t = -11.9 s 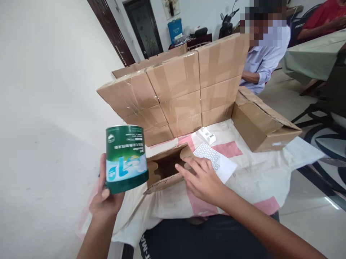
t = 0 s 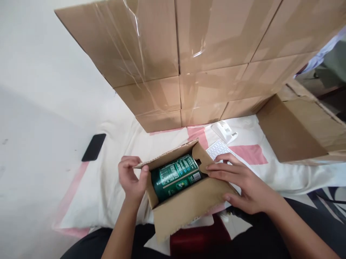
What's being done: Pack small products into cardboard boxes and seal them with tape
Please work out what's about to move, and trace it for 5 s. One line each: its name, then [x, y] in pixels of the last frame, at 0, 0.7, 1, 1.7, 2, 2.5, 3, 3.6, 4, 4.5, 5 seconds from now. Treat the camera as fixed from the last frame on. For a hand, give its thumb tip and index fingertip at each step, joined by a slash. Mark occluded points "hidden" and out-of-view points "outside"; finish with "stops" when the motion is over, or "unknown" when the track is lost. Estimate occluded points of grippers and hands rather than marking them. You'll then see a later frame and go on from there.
small cardboard box: [181, 186] [180, 180] [177, 178] [176, 175] [177, 171] [177, 172] [179, 176] [176, 187] [173, 182] [168, 173] [165, 168]
left hand: [146, 167]/[140, 167] [149, 188]/[153, 185] [151, 189]/[151, 189] [158, 202]/[155, 192] [164, 193]/[153, 196] [162, 202]/[154, 203] [163, 217]/[157, 211] [155, 211]/[138, 186] [134, 222]/[144, 190] [170, 206]/[180, 184] [167, 197]/[179, 179]
right hand: [221, 195]/[208, 177] [223, 198]/[204, 179] [222, 198]/[205, 179] [225, 197]/[207, 182] [227, 189]/[207, 181] [232, 193]/[212, 184] [234, 192]/[221, 189] [221, 202]/[210, 185] [202, 180]/[203, 159] [232, 153]/[232, 147] [231, 131]/[232, 133]

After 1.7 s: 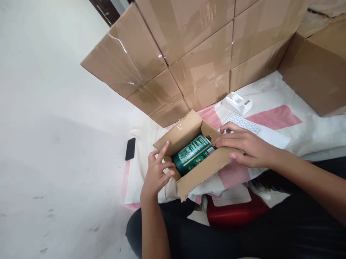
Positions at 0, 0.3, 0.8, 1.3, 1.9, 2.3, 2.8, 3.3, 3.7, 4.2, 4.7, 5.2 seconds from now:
small cardboard box: [196, 157] [197, 154] [196, 154] [198, 157] [197, 166] [194, 163] [189, 157] [185, 153] stops
left hand: [176, 172]/[177, 170] [183, 168]/[176, 173] [182, 174]/[177, 177] [183, 183]/[178, 180] [176, 180]/[159, 163] [160, 184]/[162, 163] [189, 177]/[192, 158] [186, 171]/[191, 154] stops
right hand: [229, 156]/[216, 151] [228, 149]/[215, 150] [231, 150]/[219, 151] [234, 150]/[228, 153] [225, 161]/[216, 152] [210, 151]/[208, 132] [238, 120]/[239, 114] [244, 100]/[245, 102] [238, 100]/[243, 102] [235, 102]/[244, 104] [243, 104]/[250, 105] unknown

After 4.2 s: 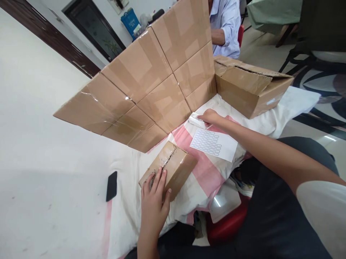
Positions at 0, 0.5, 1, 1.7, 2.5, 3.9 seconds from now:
strip of clear tape: hidden [204, 119] [204, 121] [205, 123] [207, 125] [206, 132]

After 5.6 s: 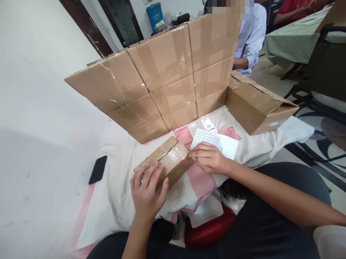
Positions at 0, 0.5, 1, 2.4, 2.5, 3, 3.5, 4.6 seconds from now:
small cardboard box: [164, 164] [163, 165] [163, 165] [157, 169] [156, 169] [157, 169] stops
strip of clear tape: [188, 155] [181, 183] [165, 178] [157, 162] stops
left hand: [164, 179]/[164, 170] [179, 193]/[183, 193] [152, 189]/[157, 192] [143, 181]/[135, 184] [139, 181]/[129, 186] [136, 181]/[127, 183] [143, 184]/[138, 180] [140, 174]/[137, 171]
right hand: [195, 159]/[200, 166] [188, 192]/[196, 194] [187, 172]/[175, 170] [181, 162]/[169, 154] stops

